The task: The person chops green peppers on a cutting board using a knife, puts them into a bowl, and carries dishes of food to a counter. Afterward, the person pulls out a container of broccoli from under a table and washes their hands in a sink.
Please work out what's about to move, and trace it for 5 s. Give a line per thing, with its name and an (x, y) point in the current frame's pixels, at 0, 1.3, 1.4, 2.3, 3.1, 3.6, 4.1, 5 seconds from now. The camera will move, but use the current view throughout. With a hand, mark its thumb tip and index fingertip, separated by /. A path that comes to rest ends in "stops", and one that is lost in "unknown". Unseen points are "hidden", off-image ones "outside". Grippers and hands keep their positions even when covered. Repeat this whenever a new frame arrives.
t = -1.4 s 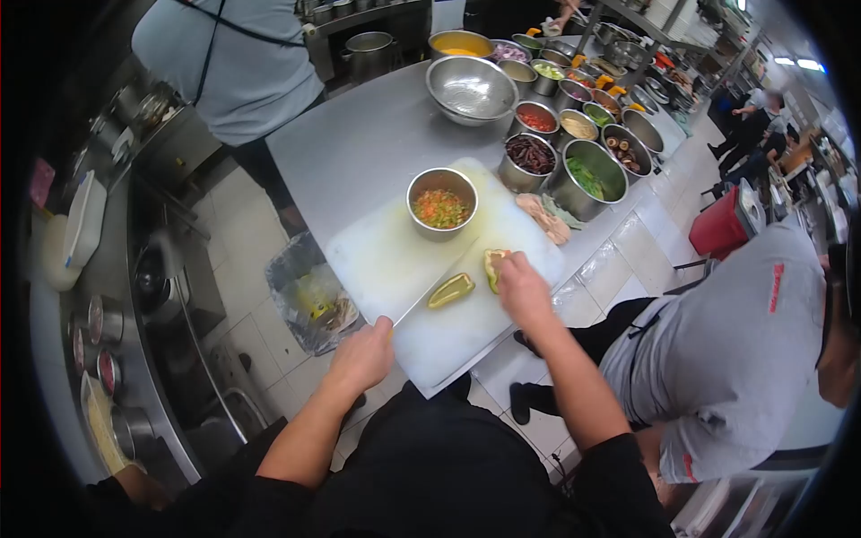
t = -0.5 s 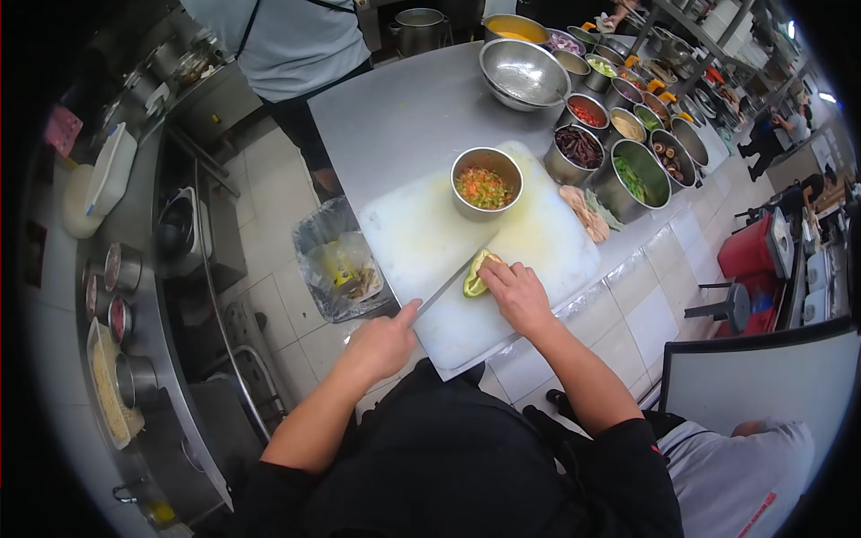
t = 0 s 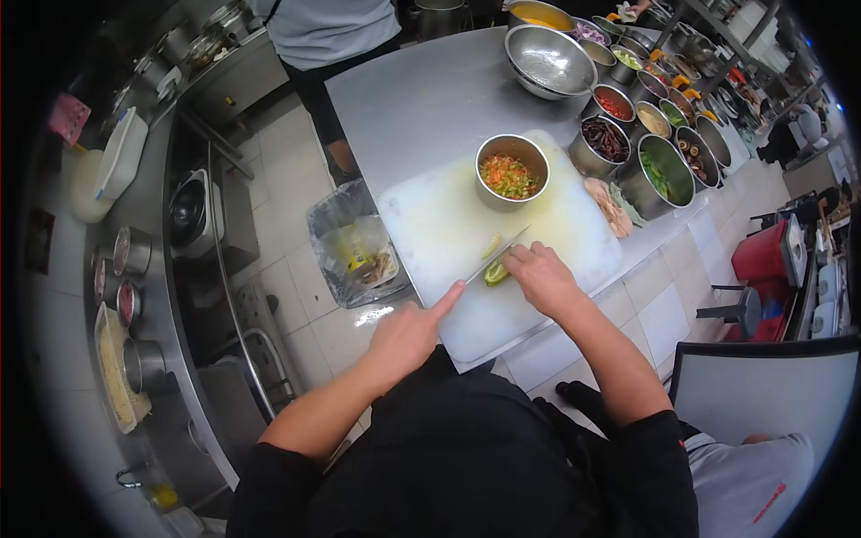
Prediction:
chef's knife with yellow handle: (482, 266) (490, 271) (493, 275) (495, 272) (504, 274) (500, 279) (505, 280) (478, 281)
green pepper: (498, 270) (503, 272) (506, 273) (502, 266) (505, 266) (504, 263) (506, 258) (499, 248)
left hand: (428, 331)/(459, 289) (430, 330)/(466, 288) (430, 330)/(469, 288) (434, 325)/(473, 282) (445, 329)/(480, 289) (437, 334)/(476, 293) (438, 331)/(479, 292) (438, 329)/(459, 293)
right hand: (523, 275)/(510, 265) (526, 277)/(518, 269) (527, 277)/(519, 269) (524, 276)/(520, 268) (529, 283)/(523, 275) (531, 286)/(525, 279) (533, 287)/(525, 278) (531, 293)/(530, 276)

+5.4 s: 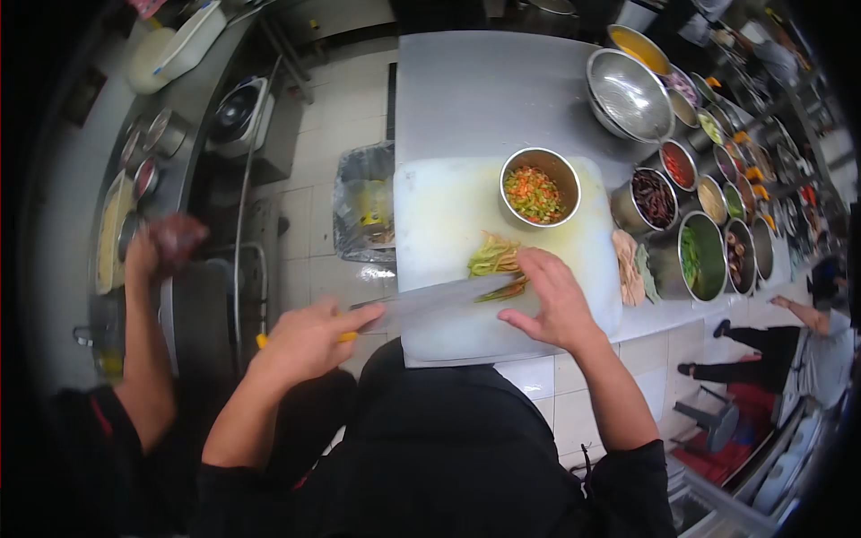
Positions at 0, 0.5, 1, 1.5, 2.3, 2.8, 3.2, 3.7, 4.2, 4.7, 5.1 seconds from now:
chef's knife with yellow handle: (417, 304) (437, 310) (463, 318) (468, 327) (490, 315) (498, 315) (499, 314) (506, 308) (512, 310) (515, 313) (520, 311)
green pepper: (496, 265) (487, 284) (508, 298) (505, 296) (505, 287) (503, 289) (505, 291) (512, 296) stops
left hand: (347, 341)/(377, 311) (429, 383)/(419, 348) (440, 382)/(437, 350) (436, 398)/(442, 349) (445, 387)/(468, 338) (453, 391)/(474, 337) (452, 392)/(475, 337) (460, 378)/(482, 326) (464, 379)/(488, 327) (467, 384)/(490, 333) (474, 381)/(495, 333)
right hand: (504, 315)/(524, 258) (485, 304)/(498, 258) (504, 316)/(518, 279) (508, 312)/(508, 290) (510, 305)/(511, 296) (516, 302)/(517, 296) (523, 306)/(522, 296) (529, 308)/(532, 296) (528, 304)/(530, 297) (530, 306)/(532, 299) (530, 323)/(533, 306)

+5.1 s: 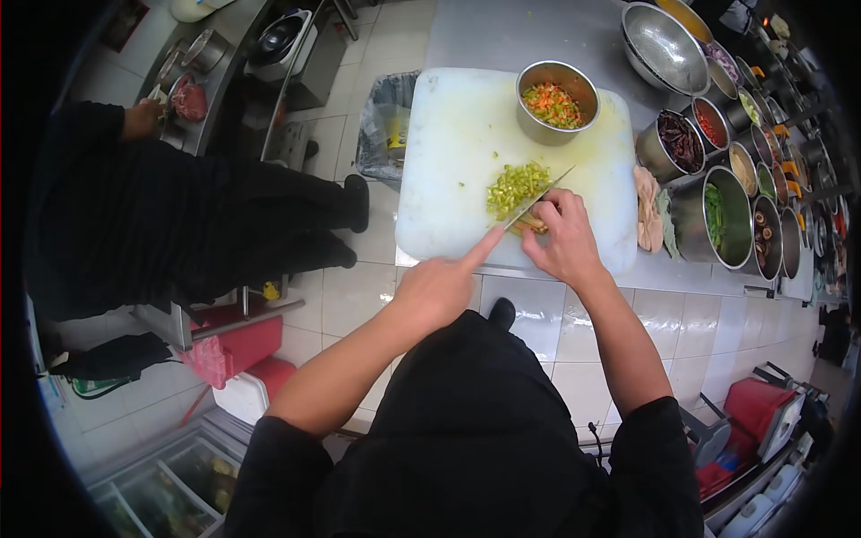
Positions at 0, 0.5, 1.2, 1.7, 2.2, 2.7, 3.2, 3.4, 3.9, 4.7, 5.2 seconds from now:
chef's knife with yellow handle: (522, 211) (525, 199) (512, 202) (537, 212) (544, 204) (557, 211) (551, 200) (532, 215) (536, 200) (514, 200) (431, 234)
left hand: (461, 280)/(493, 232) (458, 272)/(495, 218) (452, 277)/(479, 222) (474, 279)/(508, 229) (483, 275)/(514, 221) (489, 280)/(525, 229) (486, 266)/(520, 217) (460, 281)/(497, 234) (463, 263)/(502, 216) (452, 250)/(473, 192) (380, 280)/(379, 208)
right hand: (533, 232)/(538, 212) (541, 222)/(546, 207) (574, 192)/(573, 183) (548, 229)/(555, 209) (548, 233)/(554, 215) (553, 240)/(558, 231) (551, 230)/(557, 222) (547, 235)/(551, 220) (534, 232)/(549, 212) (550, 235)/(568, 206) (503, 256)/(527, 177)

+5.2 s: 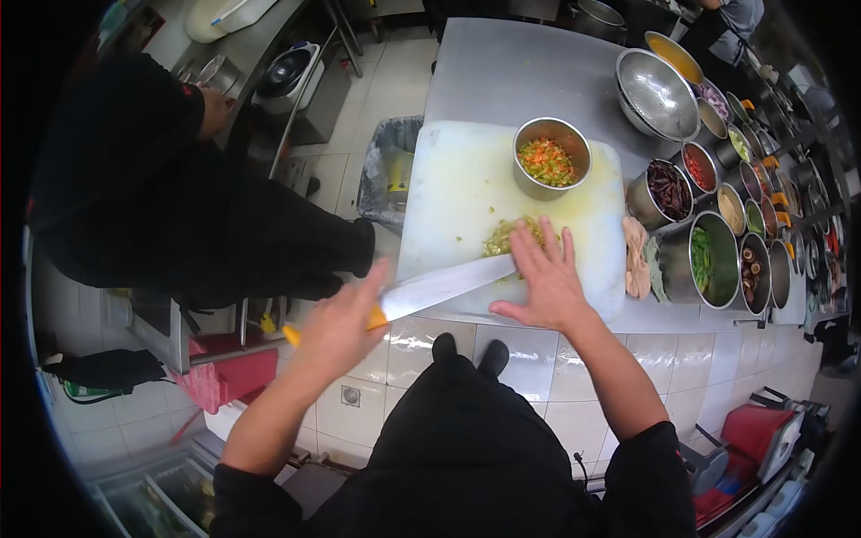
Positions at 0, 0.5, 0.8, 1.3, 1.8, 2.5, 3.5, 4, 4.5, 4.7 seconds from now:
chef's knife with yellow handle: (430, 288) (443, 232) (437, 260) (476, 303) (500, 296) (427, 254) (440, 292) (468, 292) (509, 301) (499, 246)
green pepper: (513, 241) (503, 249) (507, 250) (506, 249) (552, 208) (547, 159) stops
left hand: (381, 328)/(383, 262) (408, 291)/(407, 263) (402, 312)/(398, 296) (457, 329)/(457, 335) (479, 332)/(472, 331) (396, 320)/(398, 288) (408, 341)/(412, 345) (436, 336)/(438, 337) (470, 347)/(467, 346) (474, 272)/(472, 280)
right hand: (496, 307)/(521, 234) (487, 285)/(532, 211) (498, 288)/(539, 214) (490, 248)/(504, 227) (539, 203)/(541, 194) (571, 155)/(573, 173) (568, 221)/(567, 209) (545, 283)/(546, 249) (566, 254)/(567, 225) (568, 184)/(568, 147)

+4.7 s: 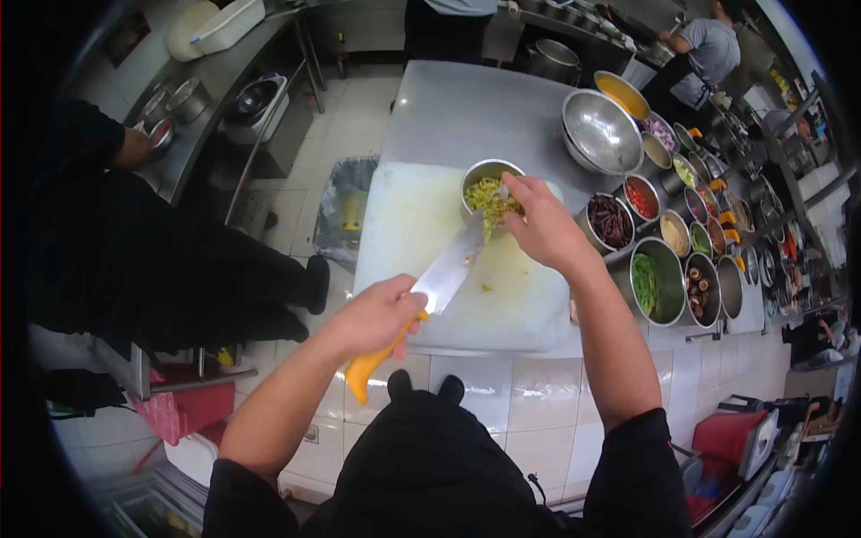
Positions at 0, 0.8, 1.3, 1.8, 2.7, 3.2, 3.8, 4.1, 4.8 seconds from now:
chef's knife with yellow handle: (443, 278) (395, 325) (466, 338) (443, 314) (591, 272) (591, 272) (591, 272) (591, 272) hidden
green pepper: (487, 198) (487, 198) (487, 198) (487, 198) (487, 198) (675, 198) (663, 194) (667, 195) (678, 198)
steel container of diced peppers: (492, 192) (492, 192) (492, 192) (492, 192) (493, 193) (686, 193) (668, 192) stops
white dish of stir-fried food: hidden hidden hidden hidden hidden hidden (770, 228) (770, 228) (752, 220)
left hand: (421, 303)/(420, 311) (354, 370)/(353, 373) (440, 370)/(434, 376) (402, 369)/(397, 368) (438, 274)/(443, 238) (675, 219)/(672, 200) (668, 205)/(664, 187) (747, 243)/(741, 227) (749, 226)/(742, 222)
right hand: (507, 221)/(508, 188) (513, 250)/(520, 226) (509, 302)/(512, 285) (510, 203)/(507, 194) (501, 232)/(518, 220) (743, 300)/(730, 302) (734, 441)/(730, 438) (753, 389)/(749, 389) (739, 443)/(737, 444)

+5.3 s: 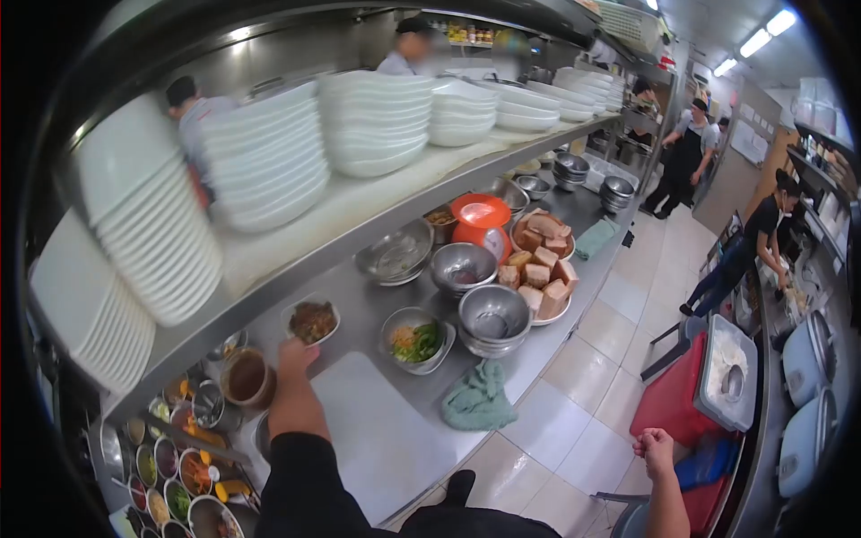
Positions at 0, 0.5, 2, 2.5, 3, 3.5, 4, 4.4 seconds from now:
white dish of stir-fried food: (311, 321) (356, 265) (770, 299) (775, 295) (775, 295) hidden hidden hidden
small empty steel bowl: (533, 186) (533, 186) (533, 186) (533, 186) (533, 186) (533, 186) (578, 208) (618, 241)
left hand: (299, 340)/(302, 338) (335, 273)/(337, 277) (765, 293)/(763, 297) (704, 293)/(697, 298) (676, 252)/(667, 254) (531, 183)/(521, 188) (569, 195)/(564, 196) (608, 231)/(597, 231)
right hand: (646, 431)/(645, 433) (674, 438)/(674, 439) (745, 349)/(743, 352) (749, 328)/(738, 327) (704, 275)/(703, 274) (675, 282)/(678, 285) (645, 244)/(647, 247) (644, 269)/(646, 270)

